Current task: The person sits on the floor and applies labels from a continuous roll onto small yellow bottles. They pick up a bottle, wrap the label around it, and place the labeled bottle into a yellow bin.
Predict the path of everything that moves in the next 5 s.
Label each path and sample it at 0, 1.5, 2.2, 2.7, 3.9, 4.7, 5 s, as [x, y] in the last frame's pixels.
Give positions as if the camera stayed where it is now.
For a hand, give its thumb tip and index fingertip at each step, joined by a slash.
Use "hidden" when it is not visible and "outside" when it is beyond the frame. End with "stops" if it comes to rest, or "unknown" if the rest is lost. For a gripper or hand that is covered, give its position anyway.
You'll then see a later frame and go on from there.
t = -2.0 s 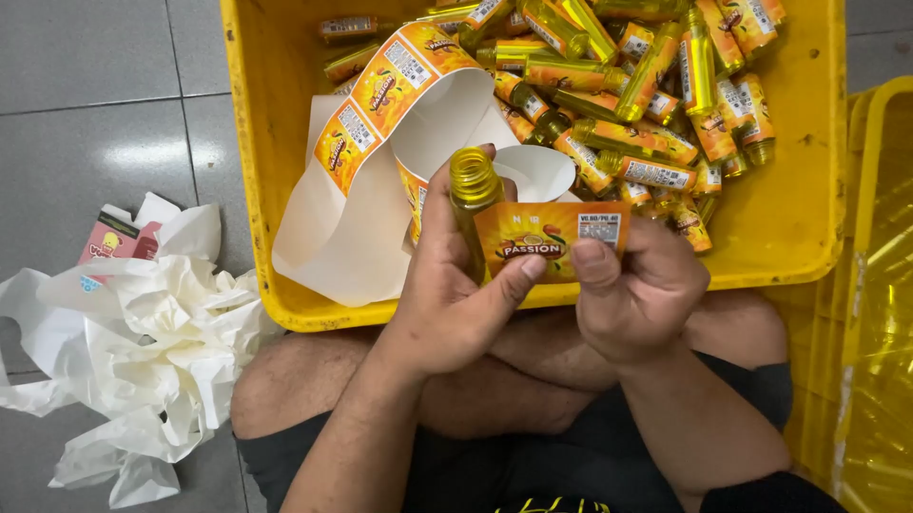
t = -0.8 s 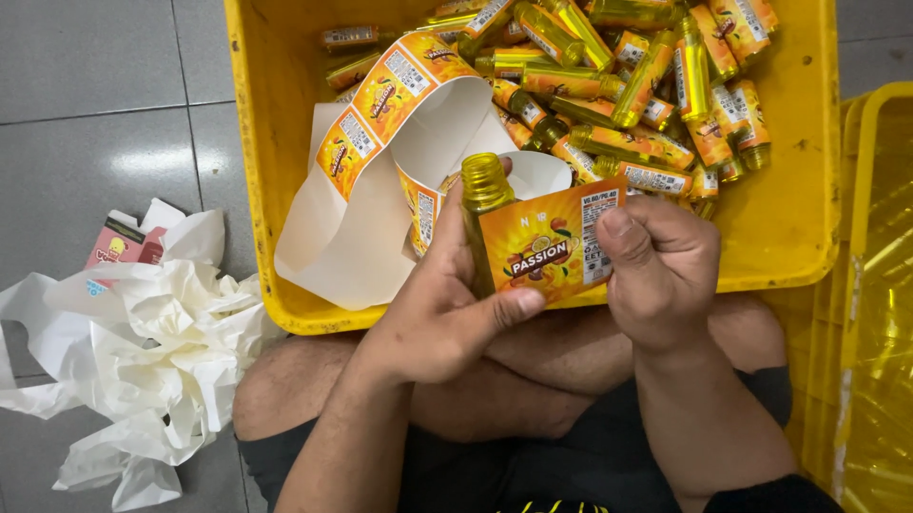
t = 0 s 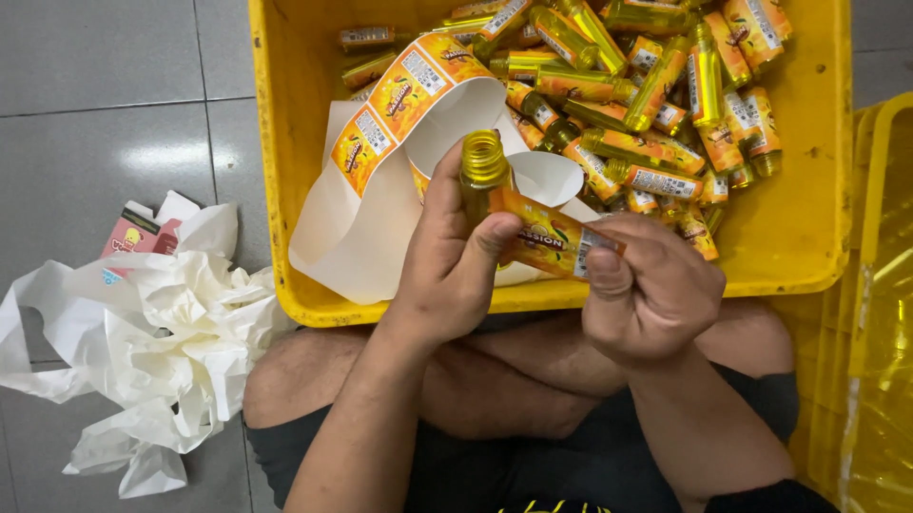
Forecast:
small yellow bottle: [486, 192] [501, 205] [507, 209] [504, 217] [492, 213] [501, 217] [504, 220]
orange Passion label: [553, 238] [569, 251] [569, 252] [565, 256] [569, 264] stops
left hand: [511, 218]/[487, 139] [474, 245]/[499, 148] [494, 259]/[505, 153] [498, 264]/[521, 164] [448, 230]/[508, 162] [464, 241]/[518, 172] [464, 244]/[524, 178]
right hand: [592, 242]/[593, 241] [576, 255]/[597, 249] [574, 253]/[595, 242] [615, 239]/[604, 269] [582, 266]/[600, 257] stops

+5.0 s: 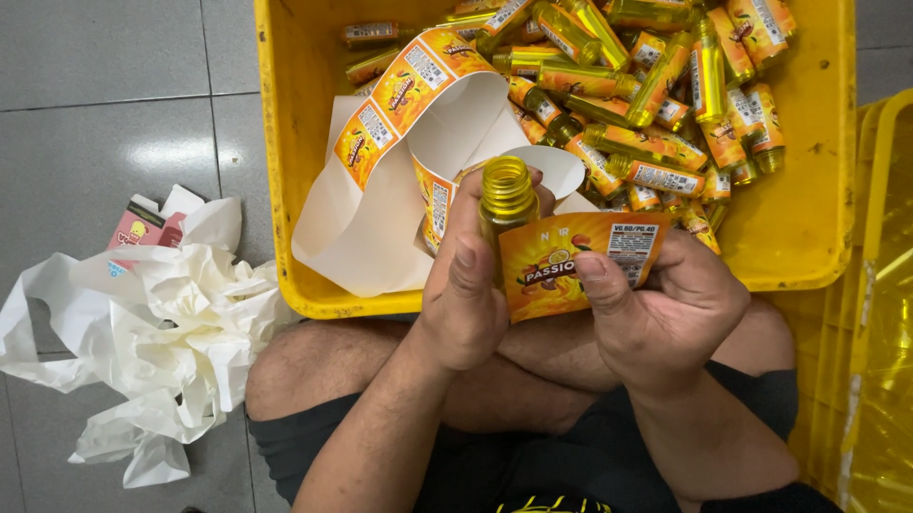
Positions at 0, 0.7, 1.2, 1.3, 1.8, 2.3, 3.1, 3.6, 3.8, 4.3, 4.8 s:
small yellow bottle: [509, 218] [515, 230] [526, 229] [525, 227] [495, 231] [522, 266] [549, 285] [565, 298] [567, 299] [563, 284] [547, 257]
orange Passion label: [578, 264] [574, 261] [577, 263] [576, 261] [549, 260] [574, 278] [584, 285] [596, 297] [598, 299] [581, 290] [563, 262]
left hand: [468, 242]/[530, 176] [563, 354]/[534, 182] [572, 347]/[548, 172] [572, 333]/[550, 178] [399, 216]/[525, 200] [538, 313]/[551, 223] [556, 340]/[544, 229] [568, 350]/[571, 259] [566, 344]/[572, 259] [532, 305]/[533, 229] [550, 289]/[536, 206]
right hand: [587, 263]/[608, 255] [621, 252]/[607, 253] [652, 230]/[638, 273] [651, 226]/[634, 273] [609, 234]/[591, 248] [631, 231]/[608, 236] [610, 234]/[615, 246] [630, 244]/[608, 269] [626, 247]/[604, 272] [610, 253]/[591, 277] [591, 253]/[575, 250]

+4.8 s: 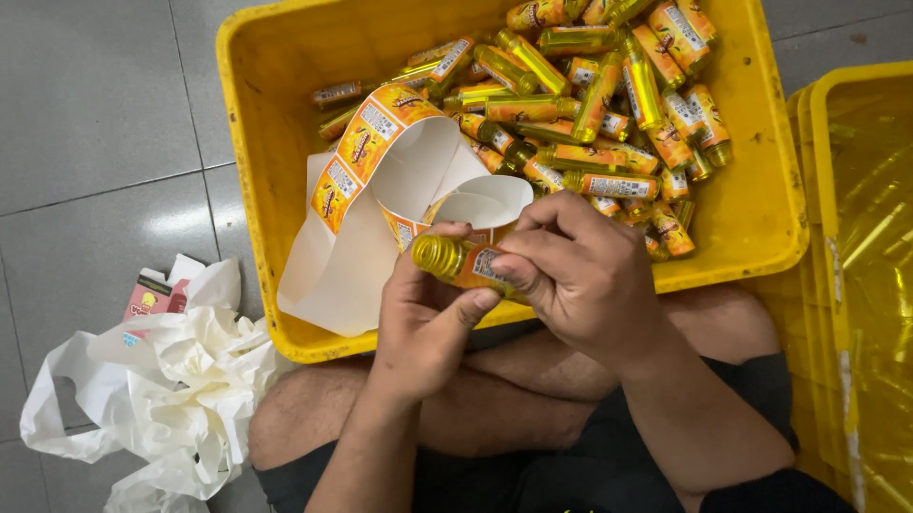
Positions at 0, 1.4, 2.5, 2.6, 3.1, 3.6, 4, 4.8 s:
small yellow bottle: [478, 266] [513, 190] hidden hidden hidden hidden hidden hidden
orange Passion label: [492, 269] [521, 191] hidden hidden hidden hidden hidden hidden
roll of orange labels on white backing strip: [402, 192] [402, 192] [463, 204] [465, 200] [437, 208] [425, 214] [368, 205] [489, 226]
orange Passion label: [335, 195] [335, 195] [335, 195] [343, 171] [356, 165] [353, 146] [159, 133] [373, 205]
left hand: [491, 295]/[468, 227] [419, 241]/[383, 207] [422, 238]/[387, 162] [401, 234]/[355, 162] [321, 204]/[318, 187] [349, 184]/[316, 148] [209, 154]/[97, 148] [532, 303]/[462, 173]
right hand: [500, 256]/[499, 258] [553, 187]/[543, 164] [599, 182]/[589, 179] [627, 169]/[625, 166] [600, 169]/[579, 176] [527, 207]/[521, 196] [521, 195]/[519, 198] [640, 143]/[630, 150]

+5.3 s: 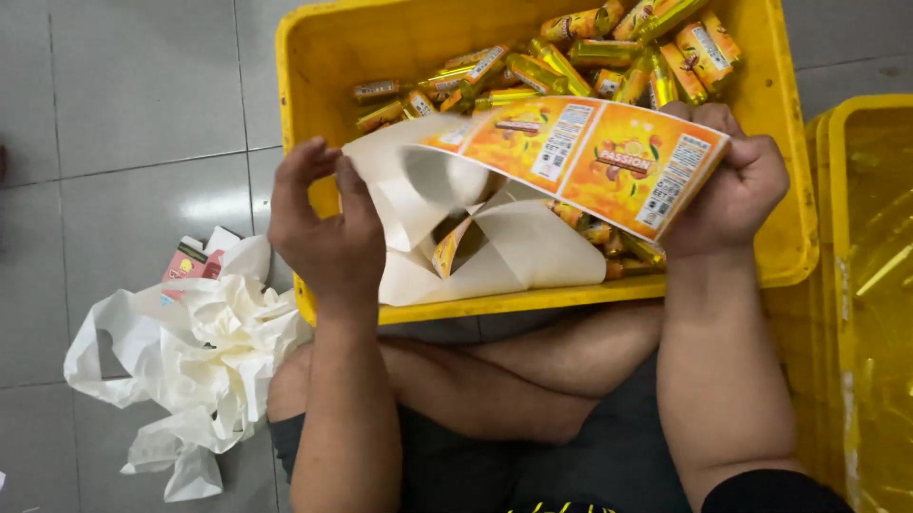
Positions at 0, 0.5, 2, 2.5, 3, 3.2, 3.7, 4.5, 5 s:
roll of orange labels on white backing strip: [506, 164] [521, 173] [511, 211] [509, 196] [468, 191] [460, 175] [466, 184] [460, 231] [446, 227]
orange Passion label: [445, 140] [480, 156] [471, 198] [459, 189] [482, 207] [482, 211] [501, 241] [615, 196] [575, 164]
left hand: [342, 165]/[319, 143] [452, 177]/[452, 167] [479, 220]/[470, 149] [405, 195]/[405, 151] [480, 212]/[464, 200] [497, 218]/[476, 213] [493, 227]/[509, 229] [312, 201]/[326, 166] [317, 238]/[311, 156]
right hand: [726, 149]/[718, 161] [714, 164]/[707, 179] [618, 207]/[593, 175] [583, 184]/[580, 171] [472, 258]/[495, 211] [474, 260]/[481, 218] [505, 248]/[490, 241] [678, 189]/[688, 208] [610, 187]/[627, 183]

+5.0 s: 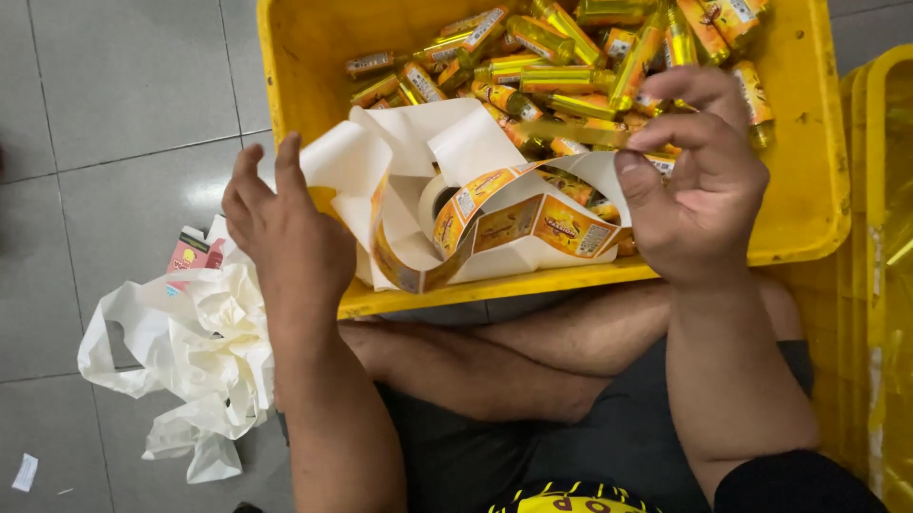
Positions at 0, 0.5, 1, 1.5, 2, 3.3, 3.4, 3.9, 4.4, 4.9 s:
roll of orange labels on white backing strip: [449, 207] [358, 220] stops
orange Passion label: [578, 134] [536, 212] [676, 225] outside outside [536, 290] [490, 261] [484, 247] [486, 250] [481, 266]
small yellow bottle: hidden hidden hidden hidden hidden [364, 234] [359, 221] [363, 212] [394, 235] [395, 241]
left hand: [311, 228]/[296, 142] [484, 230]/[470, 174] [599, 259]/[577, 191] outside outside [352, 271]/[388, 226] [336, 252]/[355, 198] [361, 240]/[330, 176] [371, 262]/[376, 188] [371, 260]/[396, 195]
right hand: [618, 157]/[636, 153] [561, 200]/[584, 93] [715, 256]/[708, 211] outside outside [553, 282]/[579, 266] [504, 258]/[522, 231] [487, 221]/[494, 212] [494, 232]/[504, 225] [491, 244]/[505, 236]

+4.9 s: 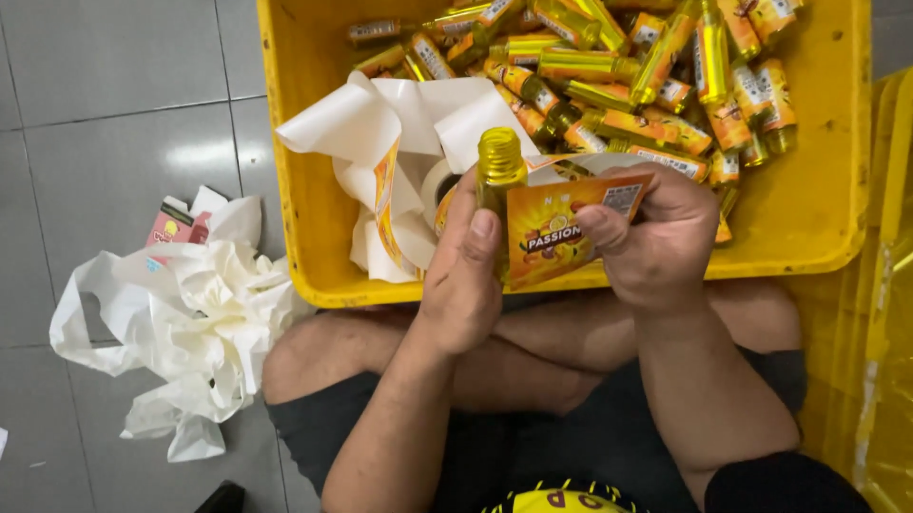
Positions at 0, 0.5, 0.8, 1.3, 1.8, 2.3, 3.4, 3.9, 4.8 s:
orange Passion label: [573, 229] [570, 232] [571, 232] [572, 236] [573, 242] [576, 247] [556, 236] [544, 236] [539, 232]
small yellow bottle: [499, 197] [499, 193] [503, 196] [507, 200] [513, 211] [520, 221] [502, 210] [500, 219] [502, 224]
left hand: [481, 216]/[498, 146] [485, 212]/[511, 142] [493, 217]/[519, 146] [493, 222]/[523, 149] [491, 233]/[529, 161] [491, 244]/[543, 173] [559, 318]/[536, 171] [429, 248]/[535, 201] [456, 237]/[512, 191]
right hand: [590, 206]/[601, 199] [585, 214]/[592, 202] [584, 215]/[591, 207] [586, 218]/[593, 209] [590, 224]/[597, 219] [585, 231]/[594, 227] [604, 196]/[598, 217] [589, 191]/[598, 234] [581, 181]/[584, 225]

